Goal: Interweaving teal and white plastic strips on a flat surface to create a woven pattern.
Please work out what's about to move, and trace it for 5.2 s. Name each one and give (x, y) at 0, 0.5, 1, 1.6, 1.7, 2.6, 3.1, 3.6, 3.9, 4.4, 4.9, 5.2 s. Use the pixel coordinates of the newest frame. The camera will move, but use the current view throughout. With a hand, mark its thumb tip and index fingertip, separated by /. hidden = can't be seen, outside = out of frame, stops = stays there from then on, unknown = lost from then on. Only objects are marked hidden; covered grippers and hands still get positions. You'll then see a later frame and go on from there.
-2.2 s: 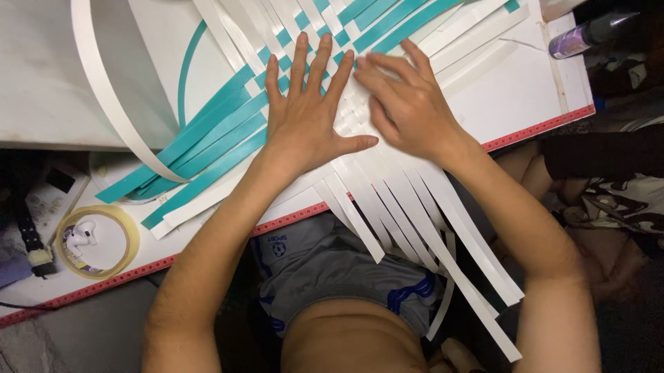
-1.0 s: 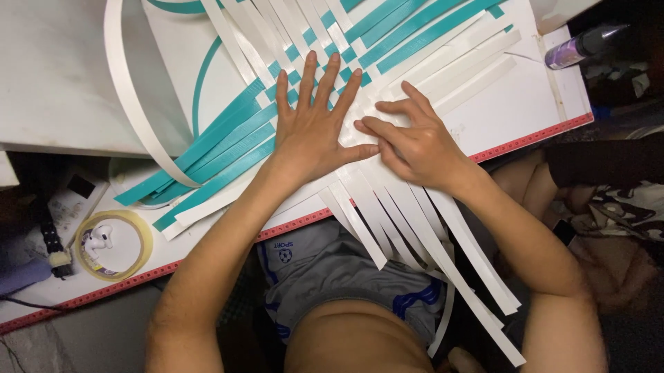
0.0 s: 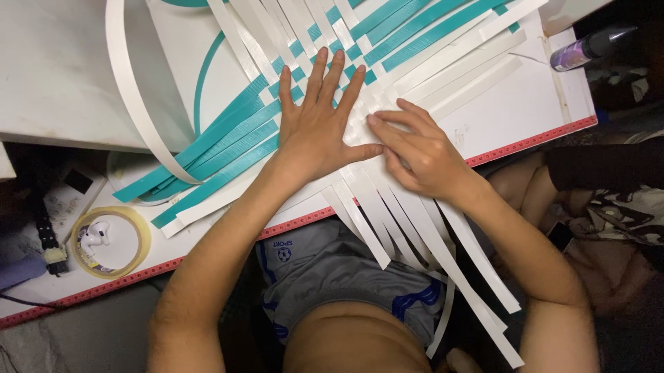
left hand: (386, 146)/(363, 65) (385, 144)/(366, 66) (386, 144)/(370, 69) (380, 146)/(369, 70) (382, 146)/(370, 71) (385, 143)/(372, 71) (384, 141)/(371, 70) (384, 139)/(372, 70) (383, 136)/(372, 70) (365, 117)/(373, 71) (379, 137)/(372, 70) (377, 132)/(372, 71)
right hand: (384, 143)/(370, 119) (377, 135)/(362, 109) (379, 133)/(363, 109) (373, 144)/(362, 110) (372, 143)/(361, 109) (388, 144)/(379, 123) (391, 144)/(385, 120) (387, 145)/(382, 117) (400, 157)/(393, 134) (385, 165)/(384, 139) (389, 159)/(382, 133) (391, 178)/(384, 153)

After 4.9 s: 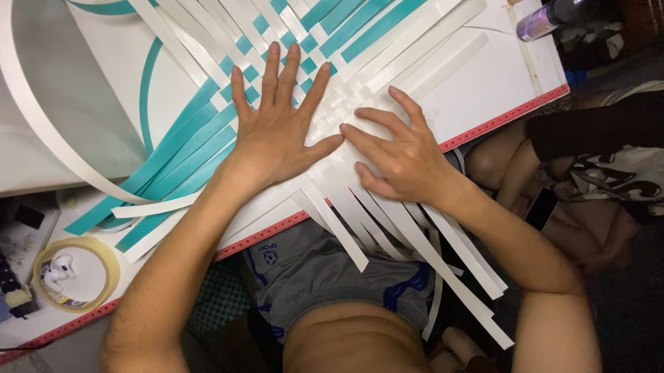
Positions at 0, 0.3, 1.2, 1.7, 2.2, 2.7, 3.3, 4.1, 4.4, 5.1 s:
left hand: (343, 134)/(328, 63) (340, 129)/(327, 64) (334, 159)/(330, 65) (349, 161)/(329, 66) (349, 162)/(327, 65) (351, 164)/(327, 65) (349, 163)/(328, 65) (349, 167)/(329, 62) (349, 170)/(349, 72) (350, 168)/(343, 79)
right hand: (355, 157)/(344, 131) (359, 177)/(348, 152) (358, 181)/(341, 151) (354, 186)/(340, 154) (358, 133)/(350, 98) (354, 148)/(345, 101) (337, 126)/(331, 68) (350, 118)/(339, 71) (365, 72)/(355, 53) (301, 64)/(284, 45)

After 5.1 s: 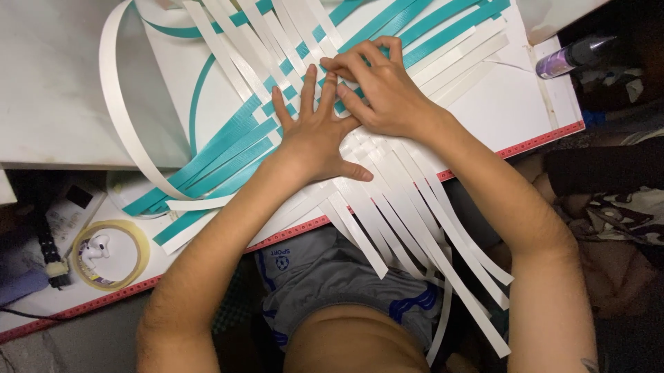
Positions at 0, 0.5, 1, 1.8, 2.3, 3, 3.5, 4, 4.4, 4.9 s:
long white plastic strip: (447, 292) (447, 292) (447, 292) (447, 292) (447, 292) (447, 292) (447, 292) (458, 251) (517, 279) (504, 229)
right hand: (340, 83)/(326, 65) (333, 69)/(322, 40) (334, 75)/(324, 46) (350, 67)/(331, 46) (477, 101)/(468, 106) (438, 142)/(432, 129) (460, 189)/(424, 193) (439, 197)/(430, 204) (440, 215)/(419, 201) (424, 181)/(419, 159)

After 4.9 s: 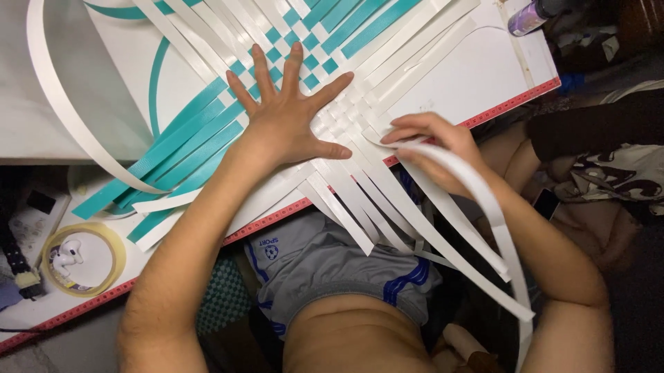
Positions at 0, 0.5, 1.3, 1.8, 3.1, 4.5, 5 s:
long white plastic strip: (482, 192) (449, 219) (453, 227) (453, 227) (457, 226) (450, 235) (450, 235)
right hand: (400, 152)/(393, 129) (418, 151)/(390, 150) (505, 150)/(472, 144) (426, 177)/(395, 173) (420, 165)/(393, 168) (432, 124)/(435, 105) (453, 169)/(447, 160)

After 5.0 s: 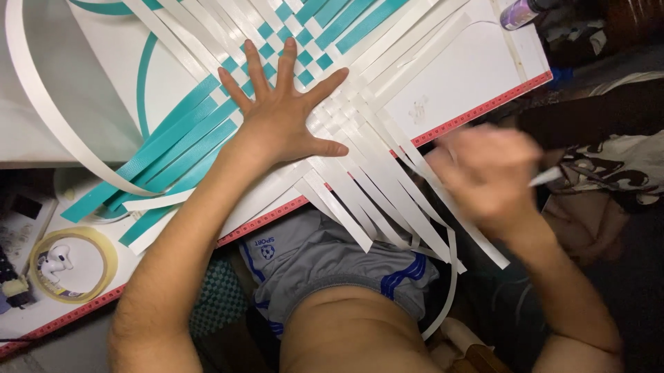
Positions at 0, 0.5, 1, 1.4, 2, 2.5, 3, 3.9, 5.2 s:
long white plastic strip: (449, 230) (455, 234) (471, 211) (524, 93) (519, 170) (516, 220) (470, 232) (477, 227) (465, 227)
right hand: (450, 164)/(445, 155) (400, 168)/(382, 166) (406, 167)/(389, 156) (434, 81)/(416, 92) unknown

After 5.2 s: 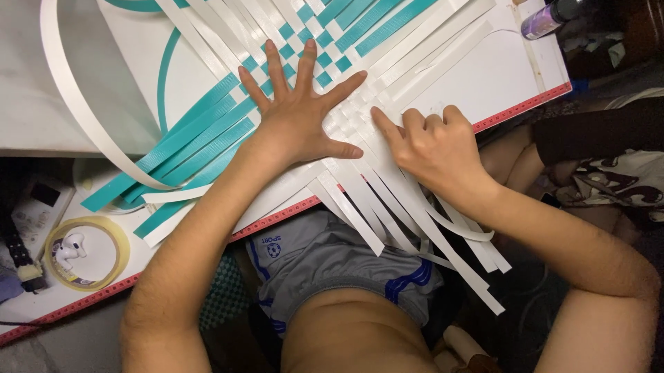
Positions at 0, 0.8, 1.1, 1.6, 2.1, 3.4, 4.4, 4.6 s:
long white plastic strip: (482, 237) (484, 228) (473, 217) (473, 215) (487, 207) (490, 226) (456, 172) (454, 169)
right hand: (423, 119)/(378, 107) (405, 106)/(368, 111) (394, 106)/(369, 113) (384, 109)/(372, 110) (378, 116)/(367, 109) (414, 99)/(382, 100) (364, 113)/(378, 106) (362, 115)/(374, 107)

